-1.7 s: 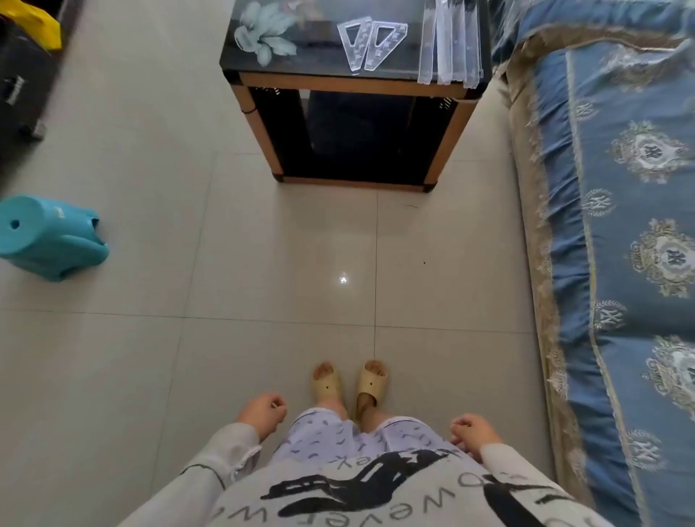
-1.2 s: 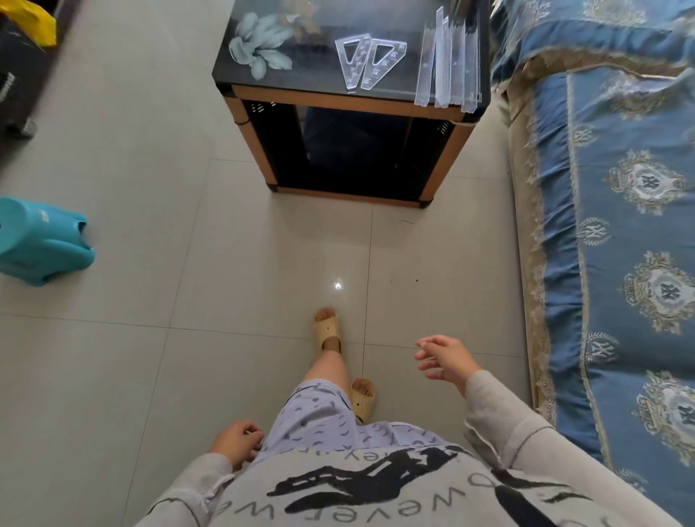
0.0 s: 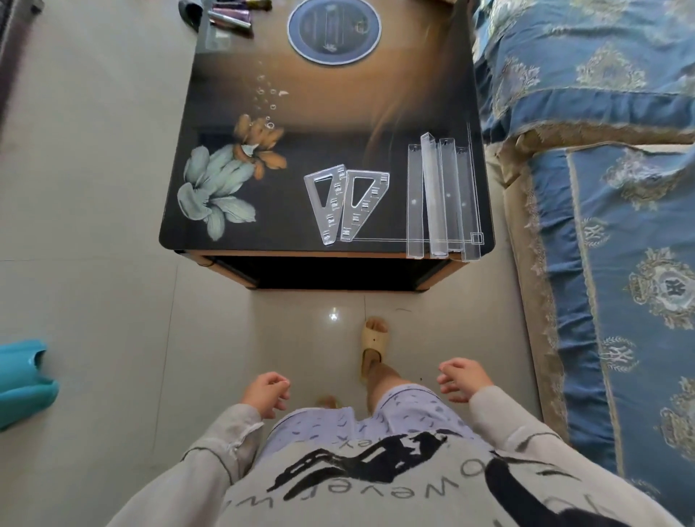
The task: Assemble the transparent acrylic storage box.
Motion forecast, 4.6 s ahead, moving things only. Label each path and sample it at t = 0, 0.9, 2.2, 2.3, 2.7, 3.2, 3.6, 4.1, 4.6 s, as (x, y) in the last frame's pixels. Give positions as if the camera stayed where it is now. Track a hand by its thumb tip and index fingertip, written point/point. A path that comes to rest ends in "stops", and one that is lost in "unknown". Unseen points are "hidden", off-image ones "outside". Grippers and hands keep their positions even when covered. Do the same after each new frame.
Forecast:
clear triangular acrylic side panel: (327, 201) (327, 201) (322, 187) (318, 180) (290, 186) (280, 178) (285, 176) (274, 176) (284, 159)
clear acrylic shelf strip: (415, 201) (415, 201) (397, 198) (395, 198) (355, 205) (359, 224) (361, 230) (343, 229) (345, 224)
left hand: (282, 384)/(287, 388) (311, 256)/(317, 259) (334, 199)/(320, 201) (324, 197)/(313, 193) (293, 191)/(296, 188) (284, 186)/(288, 187) (289, 185)/(290, 188) (276, 213)/(274, 219) (323, 199)/(321, 189)
right hand: (443, 369)/(441, 371) (415, 247)/(407, 242) (388, 196)/(403, 189) (386, 194)/(398, 191) (340, 204)/(341, 185) (337, 227)/(322, 209) (343, 231)/(325, 212) (329, 229)/(317, 209) (366, 195)/(371, 187)

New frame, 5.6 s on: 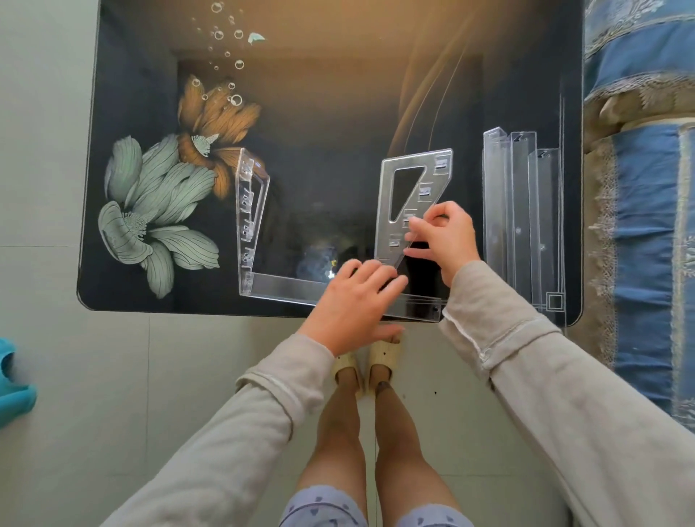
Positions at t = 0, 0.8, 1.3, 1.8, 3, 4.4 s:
clear triangular acrylic side panel: (409, 209) (442, 211) (443, 217) (464, 225) (463, 219) (463, 219)
clear acrylic shelf strip: (342, 298) (331, 276) (331, 280) (350, 286) (362, 282) (362, 282)
clear acrylic shelf strip: (497, 221) (497, 221) (497, 221) (497, 221) (387, 238) (358, 258)
left hand: (397, 324)/(392, 282) (383, 294)/(384, 265) (384, 299)/(386, 272) (405, 320)/(407, 289) (270, 279)/(251, 252) (264, 252)/(252, 237)
right hand: (413, 220)/(424, 217) (440, 219)/(450, 216) (438, 226)/(444, 225) (457, 236)/(465, 242) (386, 257)/(393, 261) (366, 278)/(353, 239)

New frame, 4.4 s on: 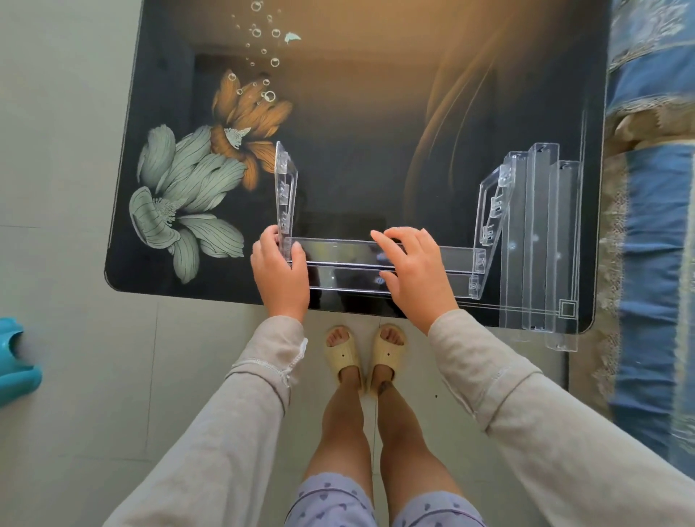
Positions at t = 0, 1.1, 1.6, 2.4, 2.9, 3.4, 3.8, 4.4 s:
clear acrylic shelf strip: (514, 241) (514, 241) (519, 230) (453, 201) (396, 228) stops
left hand: (292, 244)/(280, 229) (472, 270)/(471, 243) (403, 283)/(404, 244) (365, 271)/(370, 242) (285, 236)/(278, 200) (283, 224)/(281, 196) (288, 214)/(281, 191) (285, 212)/(285, 199)
right hand: (388, 275)/(378, 236) (496, 271)/(492, 255) (514, 241)/(516, 242) (455, 239)/(449, 235) (397, 244)/(380, 213) (386, 239)/(373, 207) stops

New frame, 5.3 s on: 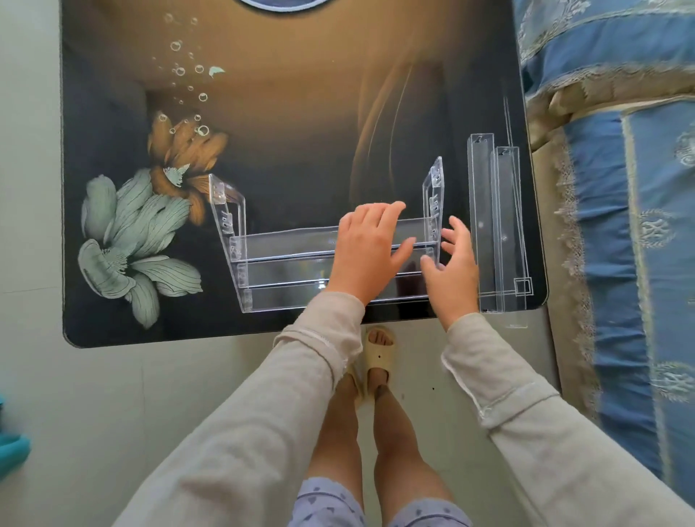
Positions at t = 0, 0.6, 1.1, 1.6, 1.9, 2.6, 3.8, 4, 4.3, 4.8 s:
clear acrylic shelf strip: (484, 222) (484, 222) (484, 222) (484, 222) (472, 222) (463, 211) (330, 211) (332, 212) (333, 216) (325, 216)
left hand: (407, 237)/(398, 207) (420, 237)/(418, 210) (418, 244)/(416, 219) (387, 264)/(381, 227) (368, 275)/(361, 244) (362, 273)/(357, 237) (226, 224)/(221, 201) (226, 219)/(223, 201) (230, 223)/(225, 206) (231, 220)/(210, 204)
right hand: (424, 258)/(446, 217) (434, 252)/(433, 218) (431, 251)/(429, 224) (465, 240)/(462, 229) (462, 241)/(463, 234) (453, 215)/(471, 204) (318, 222)/(288, 188) (316, 222)/(288, 187) (318, 225)/(289, 189) (319, 230)/(297, 182)

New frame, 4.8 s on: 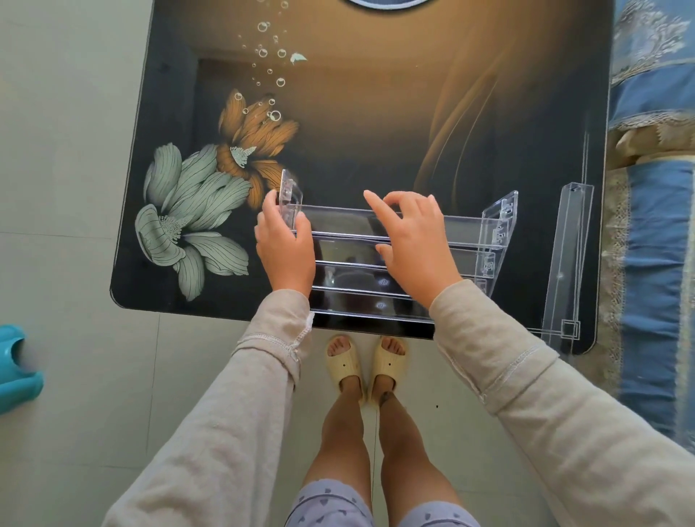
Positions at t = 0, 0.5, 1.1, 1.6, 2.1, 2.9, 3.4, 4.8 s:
clear triangular acrylic side panel: (291, 221) (315, 244) (315, 244) (315, 244) (315, 244) (315, 244) (310, 234) hidden
clear triangular acrylic side panel: (495, 241) (495, 241) (502, 252) (511, 251) (521, 257) stops
clear acrylic shelf strip: (395, 227) (396, 228) (397, 234) (397, 234) (412, 235) stops
clear acrylic shelf strip: (567, 269) (567, 269) (567, 269) (567, 269) (567, 269) (571, 235) (430, 211) (420, 207)
left hand: (296, 213)/(277, 193) (473, 249)/(470, 214) (492, 248)/(485, 219) (491, 250)/(483, 226) (407, 282)/(400, 244) (399, 258)/(392, 234) (311, 208)/(301, 170) (320, 216)/(303, 168)
right hand: (382, 238)/(370, 187) (487, 266)/(534, 234) (490, 260)/(497, 233) (494, 260)/(497, 234) (540, 269)/(548, 256) (558, 254)/(590, 211) (425, 234)/(401, 187) (421, 227)/(391, 182)

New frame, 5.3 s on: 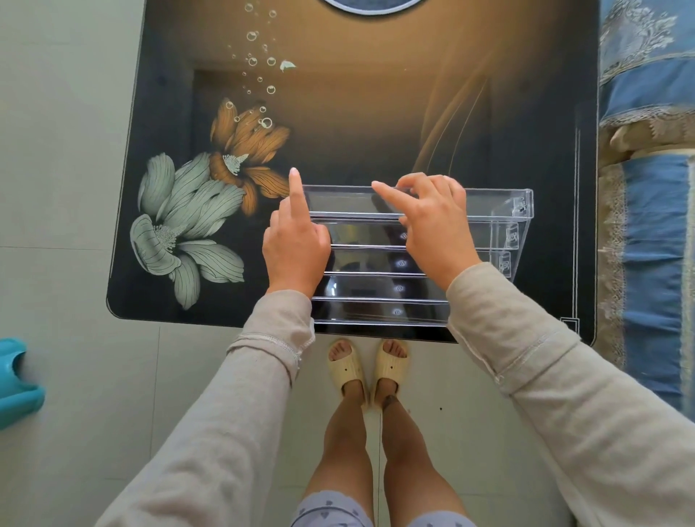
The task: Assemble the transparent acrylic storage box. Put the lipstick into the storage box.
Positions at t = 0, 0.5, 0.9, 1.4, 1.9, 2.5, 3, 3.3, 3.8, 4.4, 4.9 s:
clear acrylic shelf strip: (413, 202) (412, 202) (405, 202) (397, 204) (389, 208) (398, 190) stops
left hand: (311, 221)/(289, 169) (352, 219)/(328, 167) (516, 214)/(508, 170) (517, 213)/(512, 181) (510, 213)/(504, 185) (501, 232)/(510, 187) (298, 448)/(305, 428) (256, 494)/(265, 483) outside outside outside
right hand: (414, 217)/(380, 178) (434, 224)/(436, 172) (522, 227)/(532, 202) (521, 222)/(513, 200) (517, 224)/(512, 201) (523, 227)/(504, 221) (502, 418)/(489, 407) (503, 494)/(487, 484) (499, 459)/(493, 458) (279, 441)/(273, 445) (174, 447)/(178, 447)

